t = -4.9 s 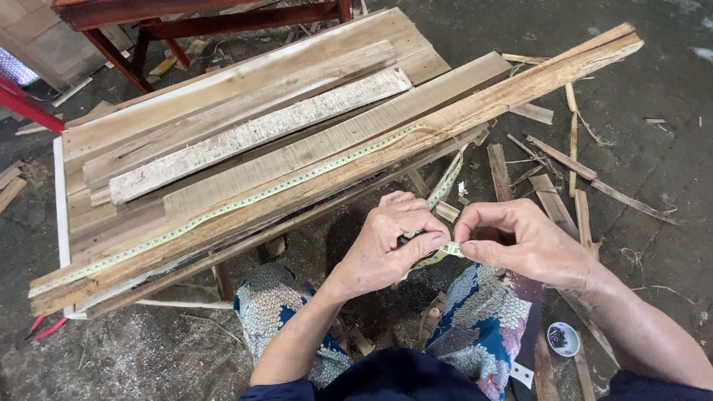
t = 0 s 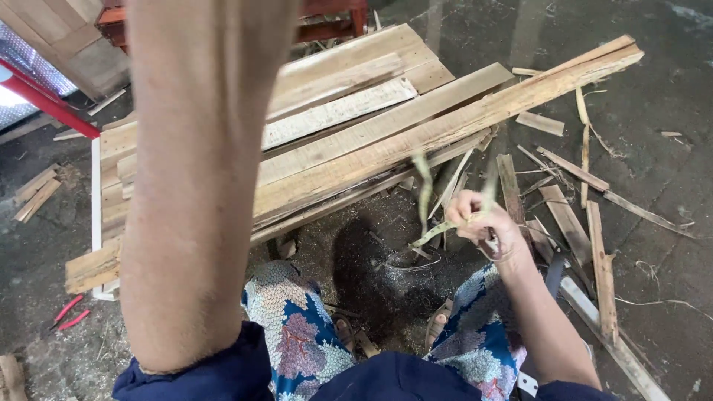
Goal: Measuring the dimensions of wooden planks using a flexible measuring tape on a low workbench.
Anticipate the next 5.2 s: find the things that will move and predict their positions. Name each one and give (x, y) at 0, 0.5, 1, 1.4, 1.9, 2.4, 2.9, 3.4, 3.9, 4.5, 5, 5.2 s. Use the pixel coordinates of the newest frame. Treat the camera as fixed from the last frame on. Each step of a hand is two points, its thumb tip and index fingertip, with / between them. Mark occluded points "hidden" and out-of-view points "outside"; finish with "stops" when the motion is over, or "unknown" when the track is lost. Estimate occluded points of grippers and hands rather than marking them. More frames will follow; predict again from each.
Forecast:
yellow-green flexible measuring tape: (424, 189) (449, 133) (335, 163) (333, 178) (307, 186) (239, 204) (265, 196) (259, 196) stops
small maroon sandpaper piece: hidden hidden hidden (507, 168) (473, 157) (456, 195) (446, 231) (437, 237) (438, 241) (441, 244) stops
right hand: (465, 224)/(491, 152) (379, 217)/(378, 214) (464, 212)/(463, 211) (462, 148)/(459, 149) (436, 144)/(433, 146) (410, 182)/(406, 174) (404, 205)/(403, 201) (400, 211)/(400, 208) (401, 214)/(400, 212) stops

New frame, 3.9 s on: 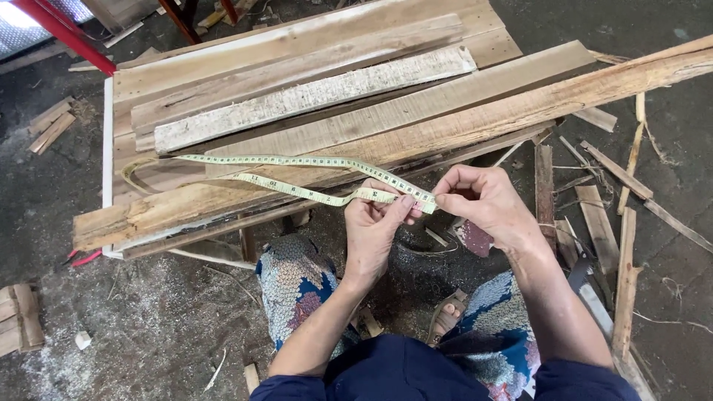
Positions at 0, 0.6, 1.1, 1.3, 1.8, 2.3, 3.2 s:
yellow-green flexible measuring tape: (284, 160) (282, 162) (283, 162) (282, 162) (282, 162) (282, 161) (319, 172)
small maroon sandpaper piece: (474, 237) (477, 242) (476, 243) (475, 243) (474, 245) (474, 245) (534, 254)
left hand: (413, 195)/(403, 192) (412, 199)/(405, 193) (413, 201)/(408, 188) (413, 202)/(409, 186) (417, 199)/(410, 184) (418, 199)/(411, 184) (348, 165)/(364, 168)
right hand: (436, 202)/(435, 200) (437, 206)/(436, 204) (439, 209)/(437, 207) (440, 206)/(437, 202) (437, 208)/(433, 204) (436, 210)/(432, 206) (497, 217)/(497, 222)

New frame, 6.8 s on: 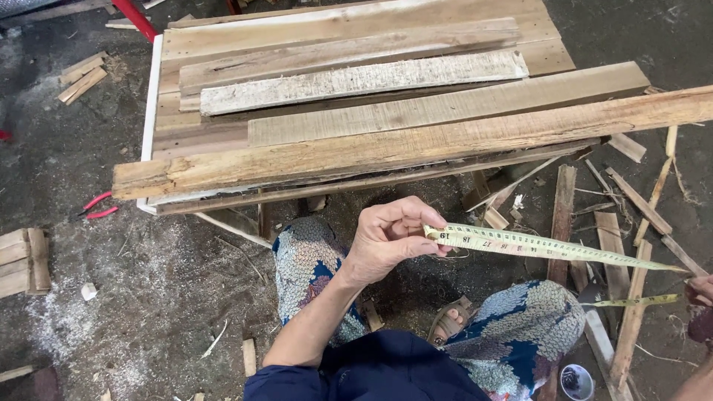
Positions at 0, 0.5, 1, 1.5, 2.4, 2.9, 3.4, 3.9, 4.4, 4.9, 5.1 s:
yellow-green flexible measuring tape: (540, 247) (542, 254) (536, 252) (535, 251) (529, 236) (477, 196) (465, 181) (474, 192) stops
small maroon sandpaper piece: hidden (694, 327) (673, 323) (669, 323) (675, 322) (696, 289) (700, 252) outside outside outside outside
left hand: (438, 248)/(441, 222) (445, 237)/(434, 228) (433, 215)/(421, 206) (434, 213)/(415, 206) (405, 190)/(384, 175) (290, 148)/(277, 143) (268, 158)/(254, 153) (264, 181)/(251, 171) (265, 199)/(261, 158) (256, 220)/(259, 211) (257, 220)/(257, 211)

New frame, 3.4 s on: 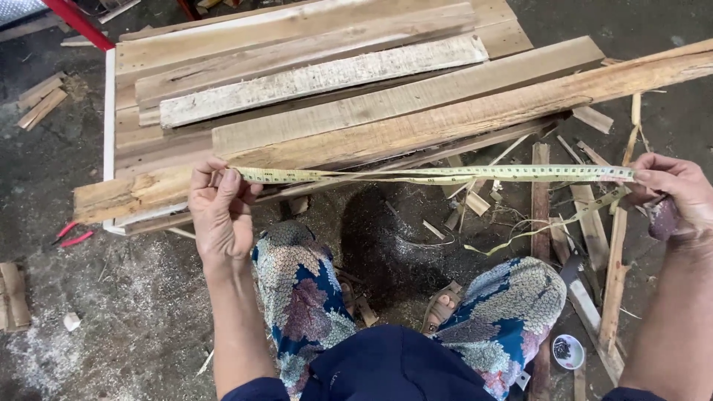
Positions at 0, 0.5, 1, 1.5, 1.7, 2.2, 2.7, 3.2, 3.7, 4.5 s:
yellow-green flexible measuring tape: (435, 174) (444, 183) (446, 182) (443, 189) (444, 186) (452, 182) (454, 188) (452, 188) (434, 176) (417, 174)
small maroon sandpaper piece: (663, 218) (680, 211) (675, 202) (681, 199) (688, 199) (701, 205) (706, 208) (705, 209) (692, 211) (674, 219)
left hand: (233, 171)/(219, 167) (230, 195)/(215, 187) (233, 214)/(225, 172) (225, 236)/(226, 227) (226, 236)/(225, 227) (244, 218)/(242, 195) (238, 213)/(248, 213) (240, 213)/(247, 205) (211, 190)/(213, 184) (185, 174)/(185, 167)
right hand: (636, 174)/(635, 177) (647, 167)/(649, 165) (638, 160)/(641, 155) (647, 152)/(653, 153) (653, 152)/(658, 153) (667, 153)/(671, 156) (674, 159)/(675, 165) (676, 163)/(677, 167) (655, 171)/(652, 164) (628, 177)/(629, 175)

